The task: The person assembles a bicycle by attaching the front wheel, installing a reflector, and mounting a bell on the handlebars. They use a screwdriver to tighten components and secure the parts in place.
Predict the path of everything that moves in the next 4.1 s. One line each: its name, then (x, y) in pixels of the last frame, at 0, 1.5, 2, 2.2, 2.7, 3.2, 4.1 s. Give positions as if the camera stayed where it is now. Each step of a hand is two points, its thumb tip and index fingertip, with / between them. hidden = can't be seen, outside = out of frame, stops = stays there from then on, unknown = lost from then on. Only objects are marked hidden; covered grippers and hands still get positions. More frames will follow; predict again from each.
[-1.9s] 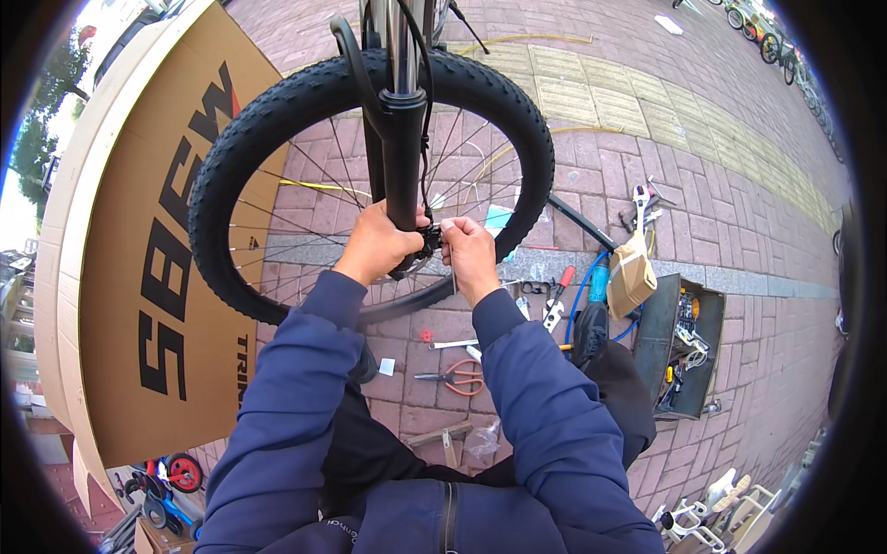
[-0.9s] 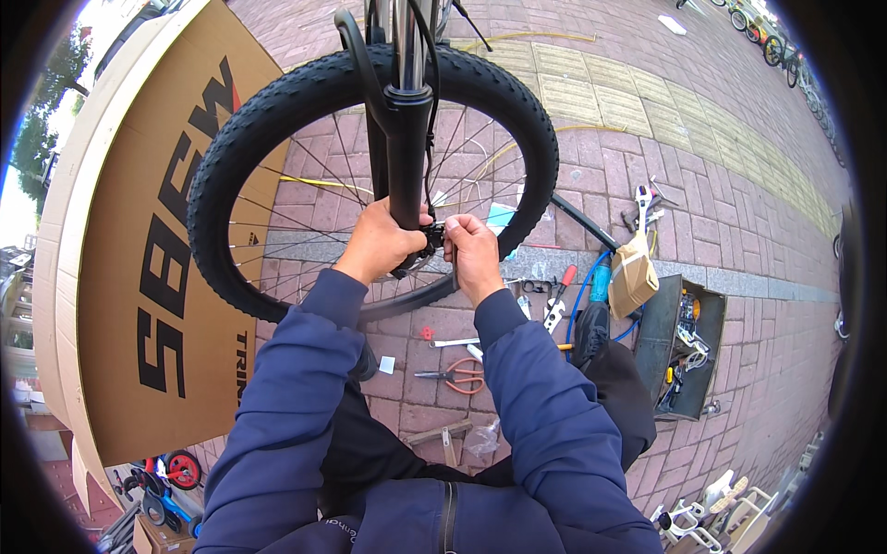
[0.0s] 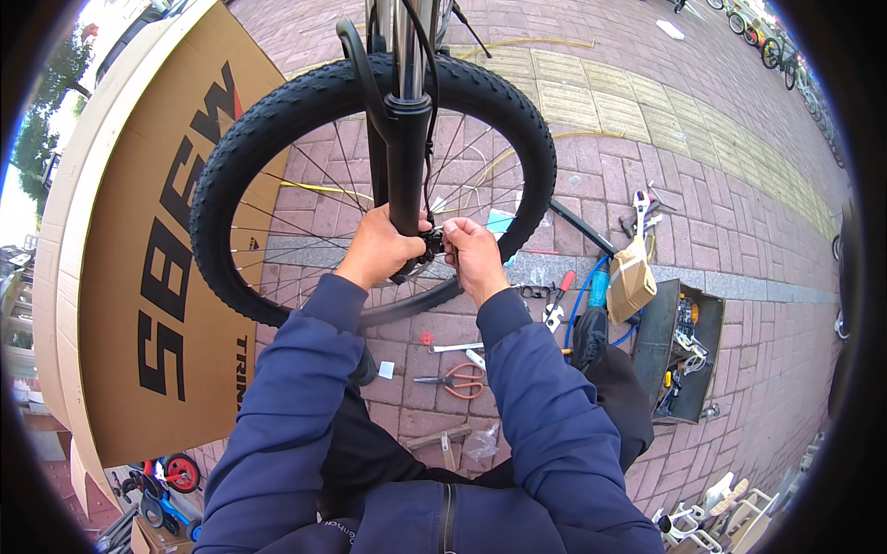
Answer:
metal hex key: (456, 266) (445, 234) (442, 234) (441, 232) (440, 231) (456, 229) (441, 260)
right hand: (445, 221)/(442, 228) (443, 221)/(440, 232) (442, 227)/(444, 233) (441, 245)/(453, 226) (446, 256)/(459, 231) (458, 235)/(454, 228) (442, 252)/(435, 255)

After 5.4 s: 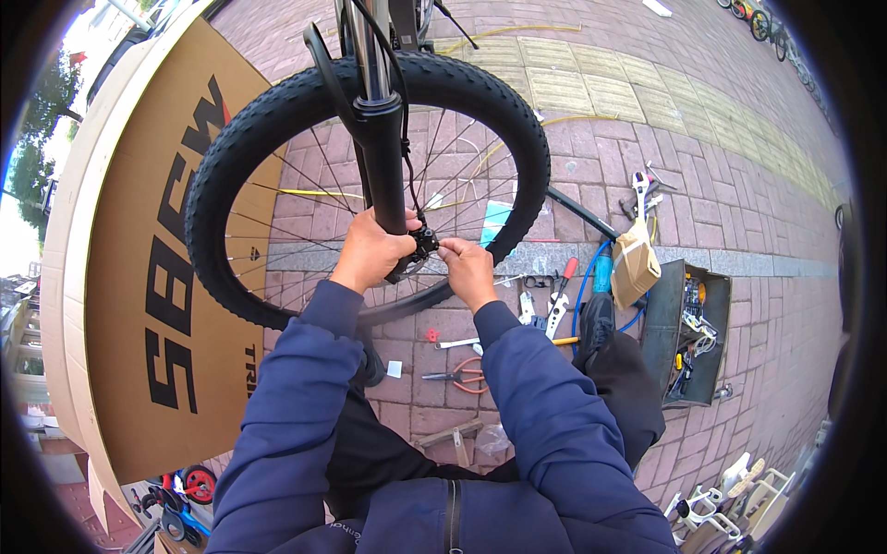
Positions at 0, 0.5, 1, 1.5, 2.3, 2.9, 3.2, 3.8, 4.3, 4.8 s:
black bicycle with knobby front wheel: (377, 190) (378, 188) (379, 189) (380, 191) (379, 189) (364, 199) (373, 217) (491, 214) (507, 210) (488, 208)
metal hex key: (441, 248) (441, 250) (441, 252) (439, 255) (443, 259) (500, 208) (427, 268) (548, 280) (632, 404) (573, 358)
left hand: (409, 243)/(409, 217) (409, 243)/(409, 218) (410, 241)/(409, 217) (410, 241)/(409, 219) (416, 238)/(412, 216) (209, 205)/(199, 217) (383, 366)/(310, 313) (453, 168)/(446, 150) (457, 161)/(449, 153) (443, 165)/(439, 158)
right hand: (442, 248)/(442, 242) (439, 248)/(432, 252) (439, 248)/(440, 267) (437, 249)/(438, 268) (448, 250)/(439, 266) (471, 200)/(479, 229) (397, 330)/(436, 207) (478, 303)/(511, 252) (602, 401)/(601, 396) (557, 363)/(558, 356)

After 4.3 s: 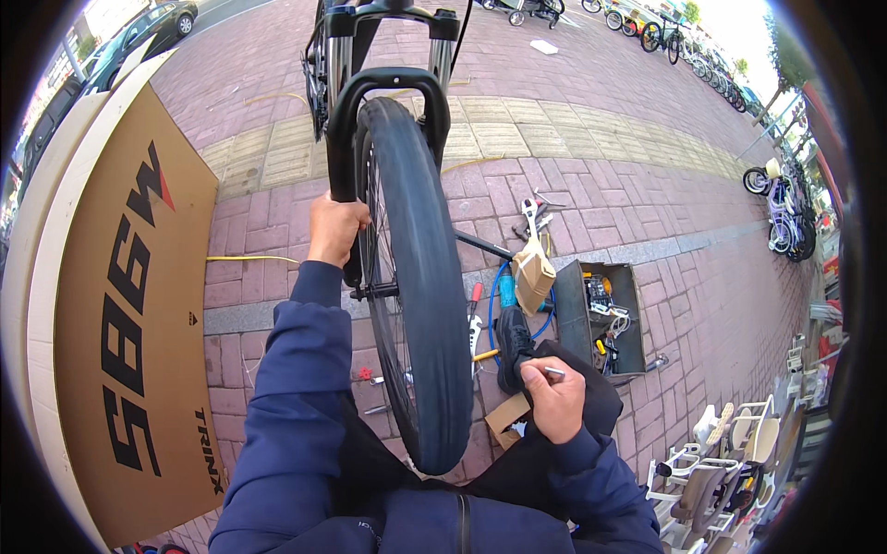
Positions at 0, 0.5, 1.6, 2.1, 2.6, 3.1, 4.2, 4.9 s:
black bicycle with knobby front wheel: (409, 242) (391, 245) (380, 252) (396, 240) (406, 242) (369, 251) (315, 295) (342, 277)
metal hex key: (552, 371) (489, 348) (488, 348) (491, 346) hidden hidden (437, 370) (355, 517)
left hand: (365, 210)/(359, 204) (355, 215)/(351, 209) (349, 213)/(350, 208) (359, 224)/(353, 218) (358, 231)/(349, 220) (404, 390)/(370, 328) (295, 388)/(319, 326) (331, 365)/(343, 319)
right hand: (523, 376)/(522, 373) (475, 354)/(476, 351) (475, 355)/(474, 354) (478, 353)/(480, 354) (465, 418)/(442, 378) (390, 396)/(383, 362) (460, 340)/(460, 352) (460, 395)/(450, 394)

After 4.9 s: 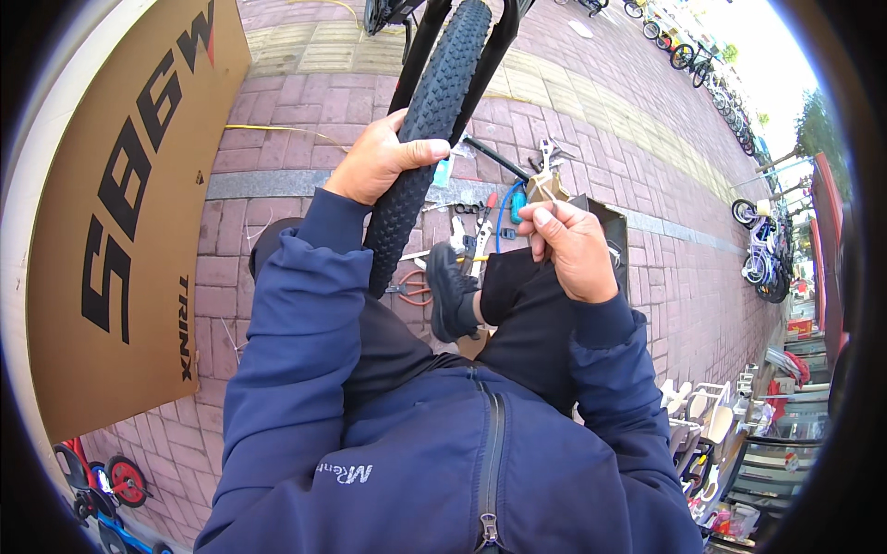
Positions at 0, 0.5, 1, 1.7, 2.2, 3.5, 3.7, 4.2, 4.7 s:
black bicycle with knobby front wheel: (432, 111) (423, 114) (407, 116) (418, 122) (484, 128) (424, 130) (419, 130) (406, 126) (384, 113)
metal hex key: (549, 198) (552, 213) (464, 277) (439, 318) stops
small open cardboard box: (474, 343) (474, 343) (474, 343) (474, 343) (474, 343) (513, 352) (513, 352) (516, 354) (545, 347)
left hand: (446, 148)/(445, 129) (435, 148)/(433, 127) (372, 144)/(358, 105) (352, 150)/(334, 118) (483, 260)/(497, 233) (449, 281)/(455, 271) (449, 280)/(454, 271) (444, 283)/(448, 274) (457, 284)/(460, 271)
right hand: (539, 209)/(522, 218) (538, 221)/(523, 229) (456, 283)/(465, 285) (609, 204)/(606, 211) (483, 376)/(484, 379) (482, 361)/(490, 356) (489, 364)/(494, 359) (473, 359)/(471, 357) (493, 361)/(491, 364)

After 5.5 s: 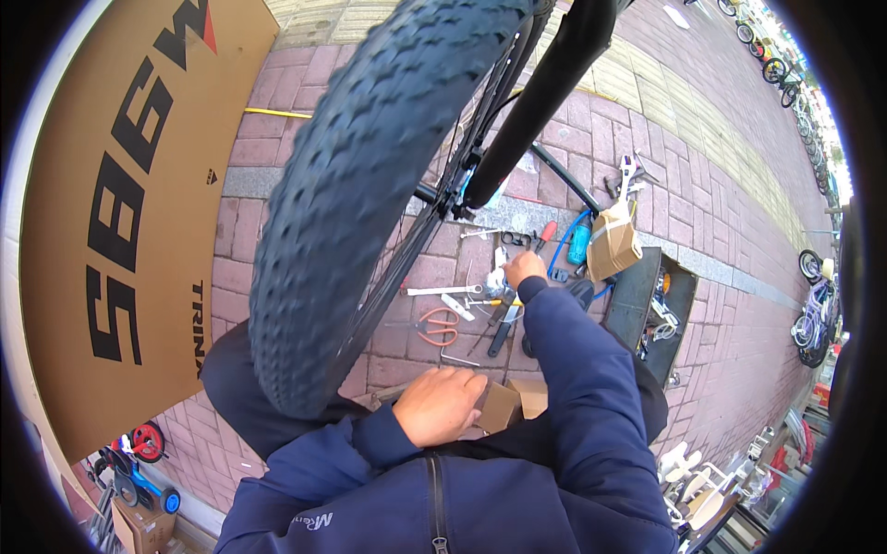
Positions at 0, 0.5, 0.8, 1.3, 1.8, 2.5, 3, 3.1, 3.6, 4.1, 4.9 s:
white spoke reflector: hidden (495, 256) (508, 242) (520, 251) (464, 262) (396, 167) (398, 180) (395, 183) (411, 210) (425, 150) (371, 114)
small white reflector clip: hidden hidden hidden hidden hidden hidden hidden hidden (386, 238) (354, 199) hidden
left hand: (474, 414)/(477, 383) (463, 379)/(459, 345) (475, 363)/(471, 327) (341, 250)/(332, 210) (440, 278)/(433, 239) (370, 169)/(376, 166) (377, 186)/(372, 168) (382, 194)/(367, 168) (382, 231)/(361, 208) (353, 198)/(328, 172) (342, 138)/(362, 133)
right hand: (503, 268)/(516, 268) (492, 266)/(501, 268) (496, 252)/(513, 256) (521, 281)/(543, 272) (466, 298)/(489, 284) (456, 161)/(445, 166) (456, 166)/(447, 172) (456, 178)/(450, 178) (456, 212)/(459, 188) (472, 152)/(476, 137) (392, 89)/(394, 80)

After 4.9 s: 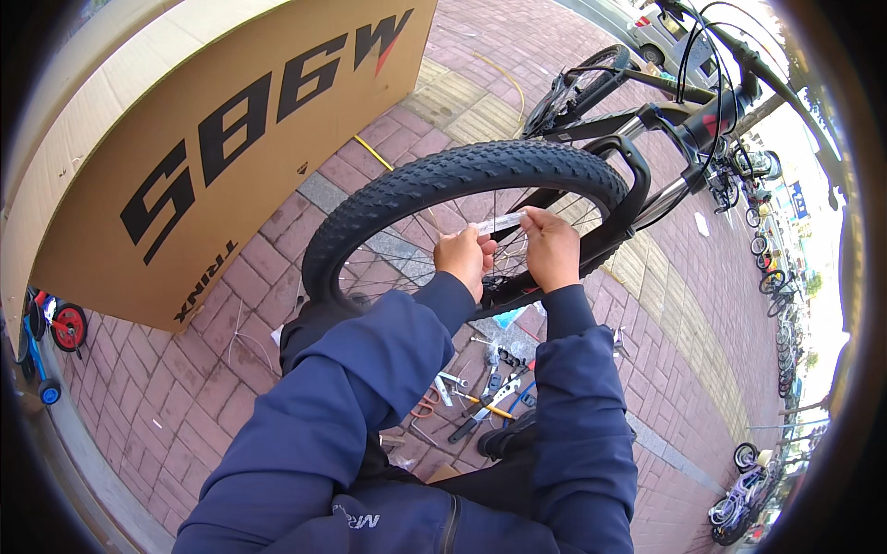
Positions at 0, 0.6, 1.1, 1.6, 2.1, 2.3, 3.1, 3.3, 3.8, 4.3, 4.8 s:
white spoke reflector: (499, 223) (502, 208) (501, 210) (503, 210) (502, 210) (502, 210) (503, 211) (502, 212) (503, 210) (503, 210) (494, 203)
small white reflector clip: hidden hidden (506, 245) (502, 233) (493, 223) hidden hidden hidden hidden hidden hidden
left hand: (471, 225)/(481, 229) (472, 211)/(476, 214) (480, 206)/(479, 211) (481, 207)/(480, 208) (485, 208)/(480, 212) (485, 208)/(481, 211) (482, 210)/(483, 212) (482, 211)/(484, 211) (481, 210)/(483, 211) (481, 208)/(486, 208) (472, 199)/(475, 202)
right hand: (525, 217)/(524, 211) (532, 213)/(535, 207) (517, 236)/(509, 235) (509, 231)/(508, 220) (499, 228)/(504, 224) (502, 227)/(506, 223) (496, 224)/(499, 223) (499, 224)/(500, 226) (497, 222)/(499, 227) (507, 246)/(509, 243) (549, 324)/(547, 324)

